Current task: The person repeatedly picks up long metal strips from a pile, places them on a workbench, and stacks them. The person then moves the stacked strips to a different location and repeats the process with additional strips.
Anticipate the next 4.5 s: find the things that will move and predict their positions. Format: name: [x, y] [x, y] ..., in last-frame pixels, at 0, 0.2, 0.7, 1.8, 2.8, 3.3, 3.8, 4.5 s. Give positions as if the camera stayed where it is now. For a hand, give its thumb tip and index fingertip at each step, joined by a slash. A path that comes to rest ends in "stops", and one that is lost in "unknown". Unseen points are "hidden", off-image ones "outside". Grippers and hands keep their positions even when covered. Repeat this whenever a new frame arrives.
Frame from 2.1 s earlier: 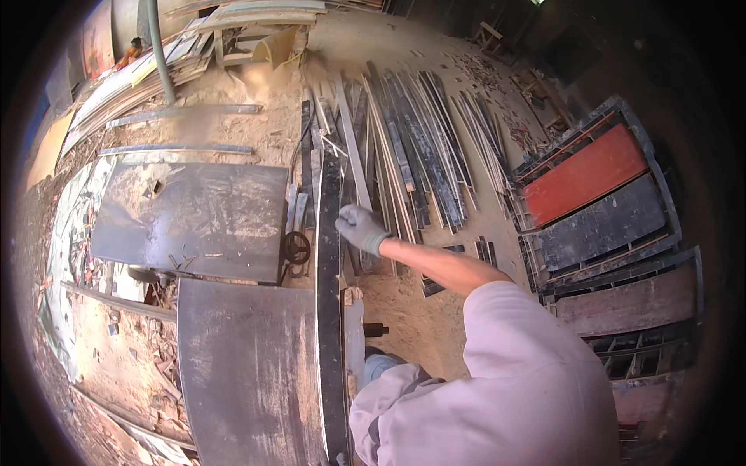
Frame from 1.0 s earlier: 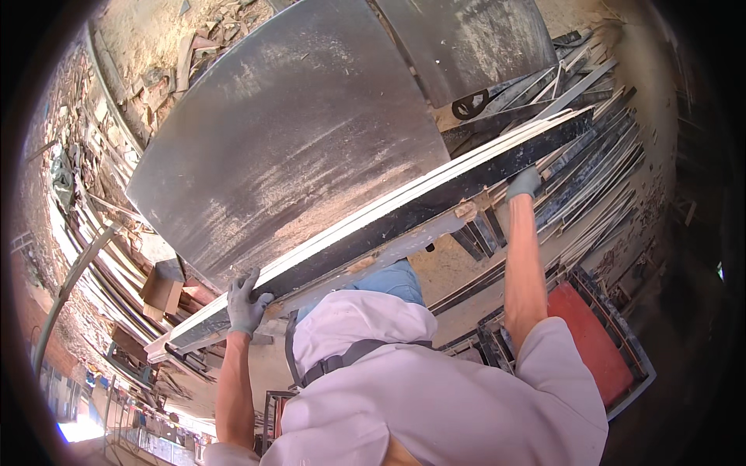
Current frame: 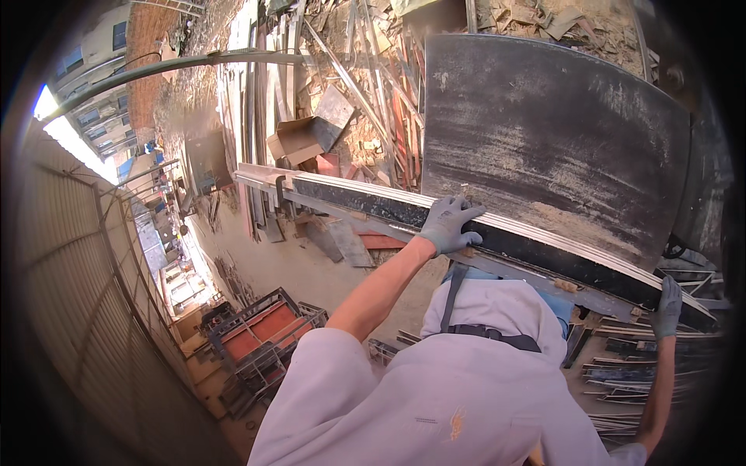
stack of long black-faced plywood strips: [519, 240] [516, 238] [503, 233] [402, 207] [380, 199] [371, 195] stops
left hand: [477, 240]/[483, 209] [479, 240]/[483, 209] [479, 238]/[481, 204] [365, 203]/[354, 182] [360, 203]/[354, 180] [344, 205]/[347, 180] [340, 208]/[347, 183] [348, 195]/[350, 185]
right hand: [660, 303]/[667, 275] [658, 300]/[659, 272] [660, 299]/[665, 274] [489, 222]/[490, 194] [399, 227]/[405, 190] [381, 219]/[395, 189] [377, 218]/[399, 193] [384, 221]/[395, 188]

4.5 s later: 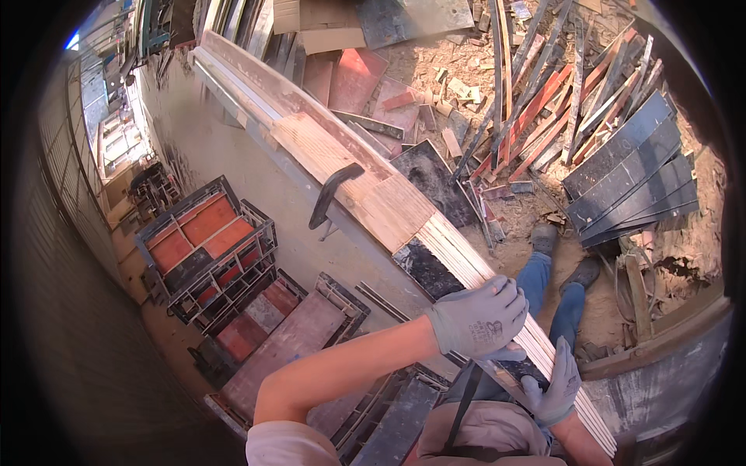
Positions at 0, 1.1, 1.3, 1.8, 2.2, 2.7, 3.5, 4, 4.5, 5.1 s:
stack of long black-faced plywood strips: [539, 355] [578, 402] [584, 408] [577, 405] [574, 407] [572, 407] [548, 381] [564, 396] [587, 394] [594, 421]
sliding metal saw table with fence: [664, 390] [664, 390] [664, 390] [664, 390] [664, 390] [664, 390] [664, 390] [664, 390] [651, 398] [644, 423]
left hand: [515, 349]/[514, 303] [533, 313]/[528, 300] [536, 297]/[528, 284] [518, 307]/[513, 294] [524, 322]/[521, 312] [513, 309]/[508, 297] [539, 334]/[532, 330] [533, 326]/[527, 321] [531, 255]/[535, 230] [567, 418]/[606, 426]
right hand: [525, 382]/[562, 345] [569, 385]/[584, 366] [612, 428]/[614, 424] [607, 423]/[603, 425] [606, 425]/[602, 427] [604, 423]/[601, 425] [601, 414]/[604, 410] [601, 420]/[601, 418] [611, 415]/[607, 413] [612, 425]/[613, 415]

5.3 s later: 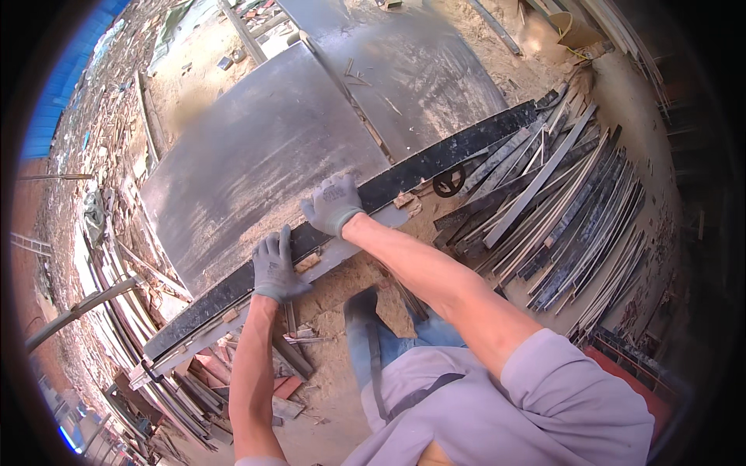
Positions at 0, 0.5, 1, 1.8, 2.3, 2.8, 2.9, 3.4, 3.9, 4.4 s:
stack of long black-faced plywood strips: [297, 242] [302, 236] [298, 238] [296, 237] [295, 235] [293, 235] [293, 236] [292, 224] [291, 233] [278, 264]
stack of short black-faced plywood offcuts: hidden hidden hidden hidden hidden hidden hidden [468, 97] [363, 28] [363, 28]
sliding metal saw table with fence: [262, 161] [262, 152] [259, 158] [261, 157] [262, 156] [261, 160] [260, 161] [257, 147] [258, 152] [253, 168]
left hand: [306, 280]/[283, 223] [305, 278]/[284, 222] [302, 277]/[278, 221] [298, 276]/[276, 221] [297, 273]/[277, 219] [300, 274]/[277, 219] [300, 274]/[277, 220] [297, 266]/[276, 213] [303, 270]/[280, 218] [317, 283]/[295, 232]
right hand: [302, 208]/[318, 196] [476, 157]/[456, 114] [478, 141]/[463, 126] [480, 140]/[467, 122] [479, 138]/[466, 122] [475, 142]/[462, 123] [474, 141]/[461, 123] [478, 137]/[470, 115] [477, 188]/[498, 157] [392, 159]/[400, 177]

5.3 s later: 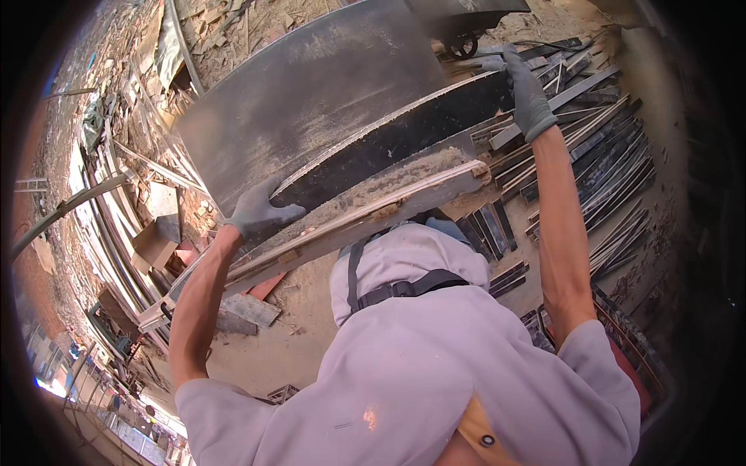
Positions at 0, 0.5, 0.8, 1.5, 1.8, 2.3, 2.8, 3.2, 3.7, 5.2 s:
stack of long black-faced plywood strips: [338, 169] [192, 122] [280, 126] [339, 195] [339, 199] [343, 168] hidden [268, 216] [324, 204] [318, 229]
left hand: [299, 207]/[288, 187] [189, 169]/[188, 156] [262, 172]/[258, 155] [399, 194]/[376, 171] [391, 196]/[378, 171] [381, 173]/[347, 149] unknown
right hand: [503, 50]/[485, 60] [255, 220]/[265, 240] [487, 132]/[496, 145] [538, 106]/[532, 97] [517, 107]/[511, 100] [587, 91]/[563, 77] [437, 116]/[428, 87] [536, 73]/[512, 68] [538, 72]/[533, 70] [478, 138]/[478, 137]

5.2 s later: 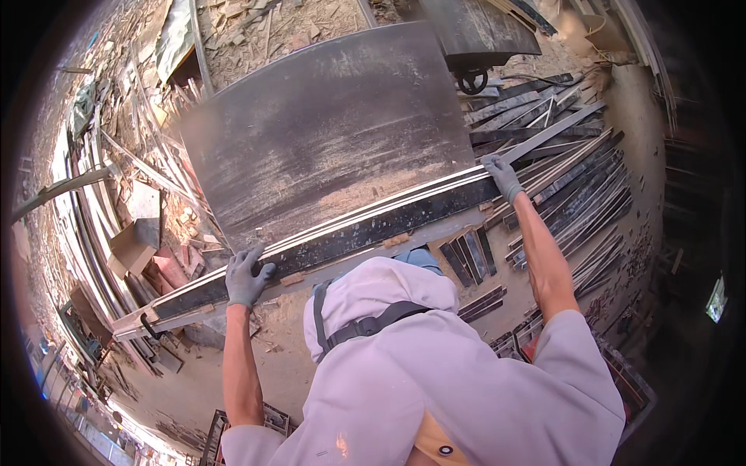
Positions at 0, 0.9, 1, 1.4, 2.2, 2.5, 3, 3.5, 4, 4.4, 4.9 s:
stack of long black-faced plywood strips: [321, 242] [287, 257] [287, 257] [281, 268] [279, 276] [283, 277] [335, 244] [342, 233] [363, 231] [377, 212] [316, 66]
sliding metal saw table with fence: [326, 134] [326, 134] [326, 134] [326, 134] [326, 134] [326, 134] [326, 134] [326, 134] [337, 138] [330, 111] [305, 3]
left hand: [271, 267]/[261, 246] [235, 280]/[213, 260] [207, 275]/[176, 271] [172, 292]/[160, 313] [176, 294]/[159, 316] [177, 295]/[161, 319] [157, 276]/[145, 284] [389, 229]/[378, 206] [381, 228]/[368, 210] [377, 203]/[360, 190] [328, 60]/[307, 64]
right hand: [481, 161]/[479, 159] [493, 166]/[482, 168] [500, 171]/[489, 172] [514, 167]/[503, 170] [514, 174]/[511, 177] [520, 172]/[517, 175] [484, 174]/[484, 187] [467, 178]/[466, 181] [459, 197]/[464, 185] [434, 216]/[431, 191] [381, 73]/[376, 51]

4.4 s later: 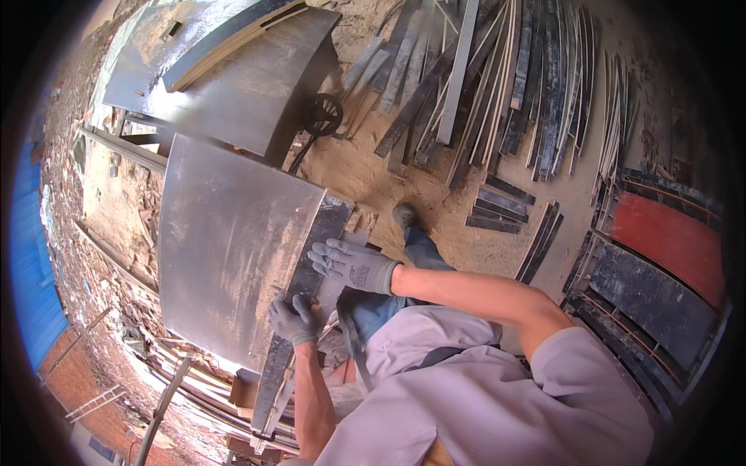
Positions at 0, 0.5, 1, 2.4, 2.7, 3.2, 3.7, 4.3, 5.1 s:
stack of long black-faced plywood strips: [294, 309] [186, 255] [135, 215] [325, 310] [377, 320] [543, 330] [618, 349] [657, 320] [649, 286]
sliding metal saw table with fence: [233, 250] [159, 205] [117, 187] [252, 274] [346, 260] [346, 260] hidden hidden hidden
left hand: [298, 294]/[285, 292] [189, 240]/[187, 250] [137, 201]/[138, 213] [319, 327]/[307, 312] [349, 347]/[338, 336] [518, 335]/[520, 316] [616, 360]/[630, 346] [650, 309]/[657, 298] [579, 300]/[563, 298]
right hand: [339, 272]/[314, 259] [213, 215]/[200, 203] [153, 177]/[146, 168] [340, 190]/[360, 188] [440, 204]/[444, 209] [579, 323]/[579, 314] [597, 425]/[597, 422] [659, 349]/[661, 350] [663, 304]/[660, 300]

